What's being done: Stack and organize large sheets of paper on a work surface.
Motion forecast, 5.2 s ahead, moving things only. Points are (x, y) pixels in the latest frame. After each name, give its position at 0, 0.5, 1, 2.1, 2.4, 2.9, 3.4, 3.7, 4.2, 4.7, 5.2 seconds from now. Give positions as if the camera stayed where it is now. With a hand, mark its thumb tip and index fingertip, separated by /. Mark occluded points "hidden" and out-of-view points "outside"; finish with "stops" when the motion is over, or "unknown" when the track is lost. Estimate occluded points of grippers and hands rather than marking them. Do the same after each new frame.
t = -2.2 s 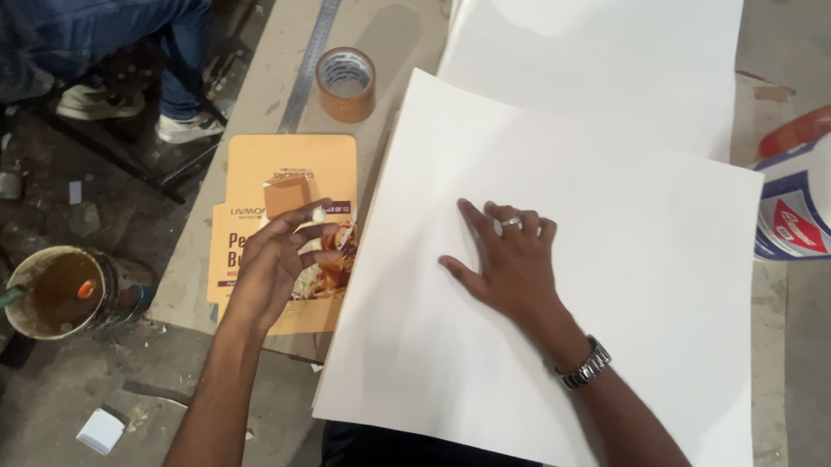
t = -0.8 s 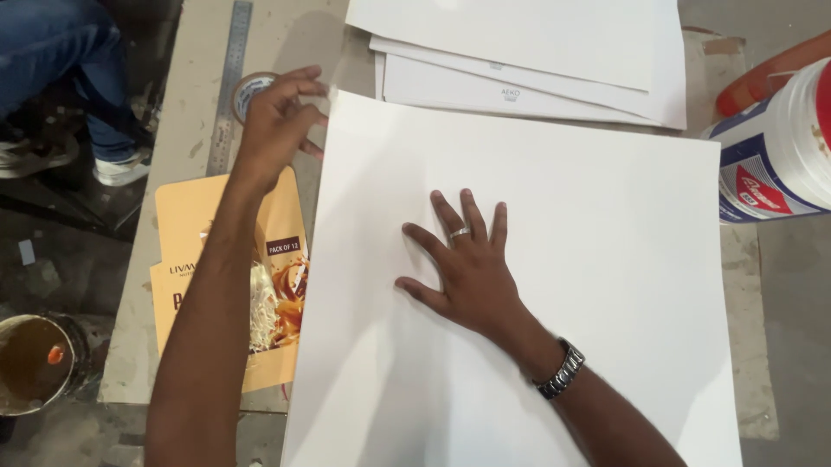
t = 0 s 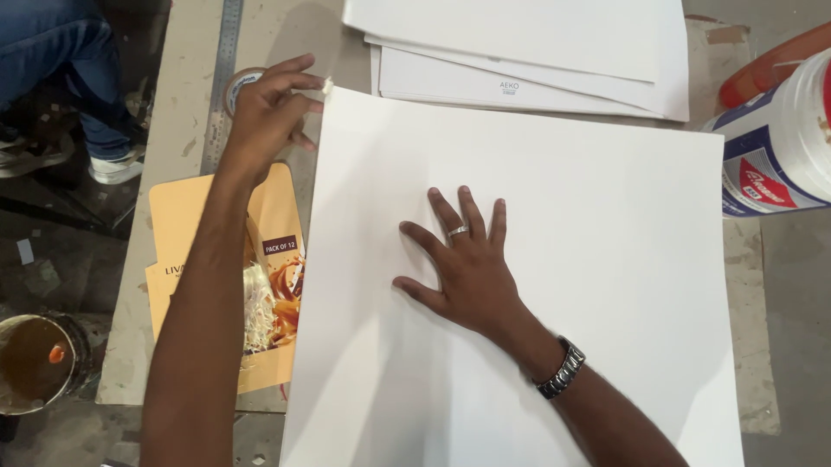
left hand: (308, 105)/(319, 87) (306, 120)/(323, 114) (316, 117)/(326, 107) (288, 419)/(299, 416) outside outside (301, 175)/(307, 139) (315, 109)/(331, 86) (310, 115)/(330, 101) (314, 166)/(326, 160) (300, 337)/(310, 333)

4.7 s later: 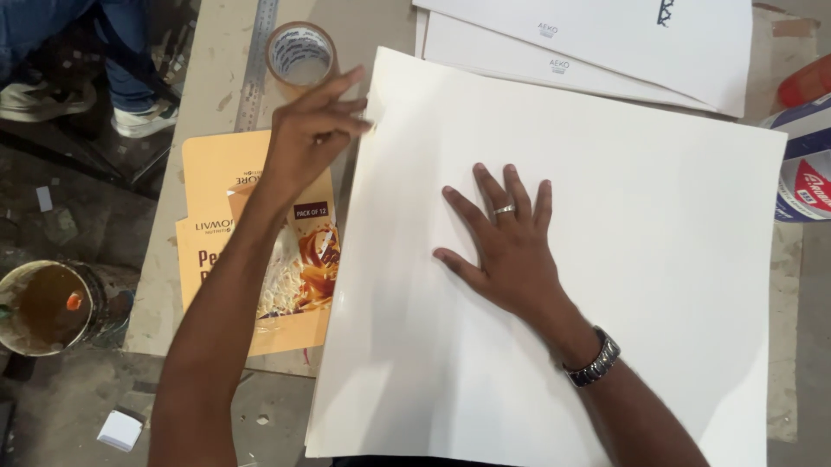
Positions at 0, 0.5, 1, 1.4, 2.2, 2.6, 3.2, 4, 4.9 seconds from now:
large white paper sheet: (556, 283) (556, 283) (556, 283) (556, 283) (556, 283) (542, 309) outside (580, 35) (580, 35)
left hand: (354, 129)/(369, 123) (330, 305)/(342, 303) outside (291, 466)/(309, 458) (403, 460)/(429, 392) outside/(426, 457) (433, 440)/(434, 412) (256, 298)/(230, 263) (244, 303)/(217, 286)
right hand: (437, 253)/(450, 192) (444, 251)/(458, 192) (451, 256)/(465, 197) (451, 255)/(466, 200) outside/(469, 362) (514, 437)/(476, 378) (581, 72)/(552, 43) (445, 214)/(451, 194) (432, 238)/(443, 205)

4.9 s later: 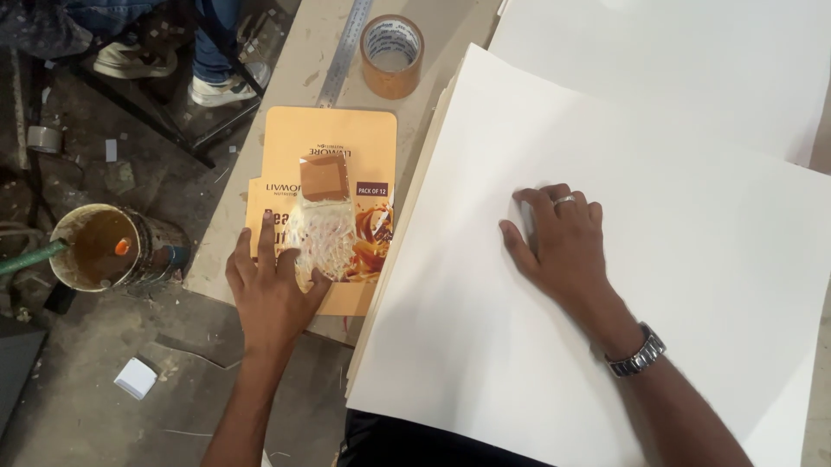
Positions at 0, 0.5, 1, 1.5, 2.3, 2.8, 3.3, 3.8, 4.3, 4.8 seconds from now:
left hand: (312, 270)/(291, 250) (331, 225)/(365, 198) (454, 73)/(465, 54) (459, 69)/(470, 58) (451, 85)/(462, 82) (453, 83)/(465, 73) (422, 186)/(436, 175) (368, 346)/(378, 343) (343, 417)/(350, 418) (328, 419)/(345, 423)
right hand: (506, 227)/(521, 197) (509, 225)/(525, 189) (505, 227)/(515, 179) (508, 226)/(519, 178) (509, 226)/(519, 177) (508, 225)/(519, 177) (507, 227)/(518, 179) (501, 227)/(511, 182) stops

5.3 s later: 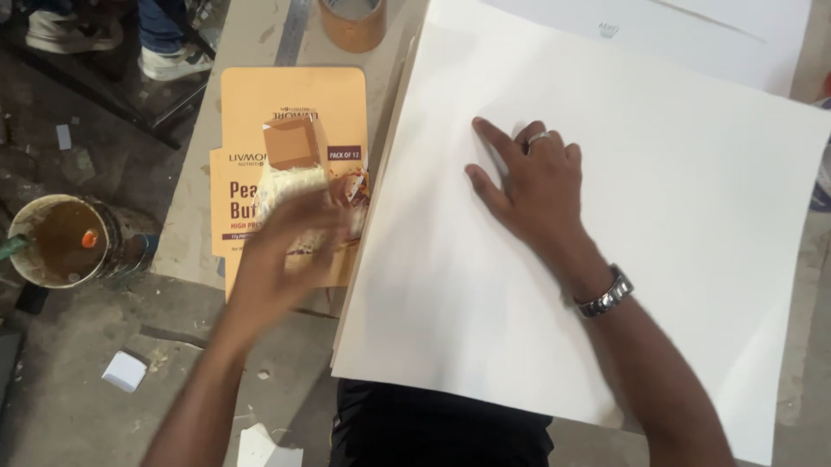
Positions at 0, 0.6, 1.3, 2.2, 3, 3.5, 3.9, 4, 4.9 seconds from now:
large white paper sheet: (591, 227) (591, 227) (591, 227) (591, 227) (591, 227) (591, 227) (585, 251) (581, 252) outside
left hand: (330, 243)/(344, 217) (407, 19)/outside (363, 280)/(373, 272) (334, 397)/(339, 397) (450, 397)/(472, 332) (440, 387)/(470, 325) (463, 393)/(490, 346) (464, 394)/(489, 349) (498, 315)/(484, 253)
right hand: (472, 173)/(481, 126) (474, 178)/(481, 127) (476, 178)/(484, 129) (479, 180)/(488, 134) (489, 419)/(501, 321) (492, 431)/(503, 339) (502, 413)/(502, 351) (508, 402)/(502, 348) outside

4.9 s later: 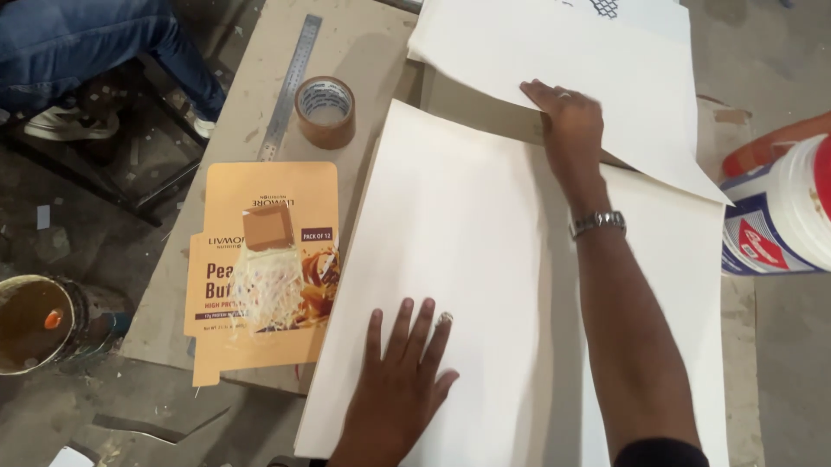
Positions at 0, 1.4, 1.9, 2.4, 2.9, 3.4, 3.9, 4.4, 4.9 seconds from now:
large white paper sheet: (565, 58) (562, 101) stops
left hand: (457, 380)/(442, 320) (259, 301)/(243, 267) (265, 299)/(250, 269) (250, 312)/(236, 295) (212, 321)/(233, 294) (256, 270)/(287, 241) (393, 125)/(399, 105) (397, 121)/(405, 106) (392, 109)/(407, 104)
right hand: (543, 104)/(525, 86) (452, 239)/(452, 208) (452, 239)/(452, 208) (453, 240)/(454, 209) (453, 241)/(457, 205) (455, 239)/(457, 201) (447, 250)/(453, 209) stops

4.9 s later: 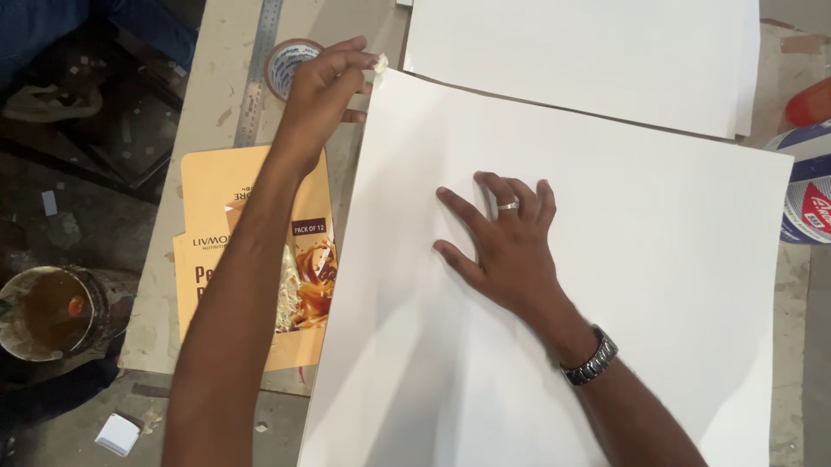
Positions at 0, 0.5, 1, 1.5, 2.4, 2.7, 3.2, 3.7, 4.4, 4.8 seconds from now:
left hand: (359, 78)/(378, 68) (362, 105)/(377, 95) (346, 196)/(360, 180) (322, 304)/(338, 292) outside (277, 450)/(299, 440) (273, 369)/(288, 335) (353, 93)/(367, 69) (357, 84)/(371, 62) (341, 160)/(357, 153)

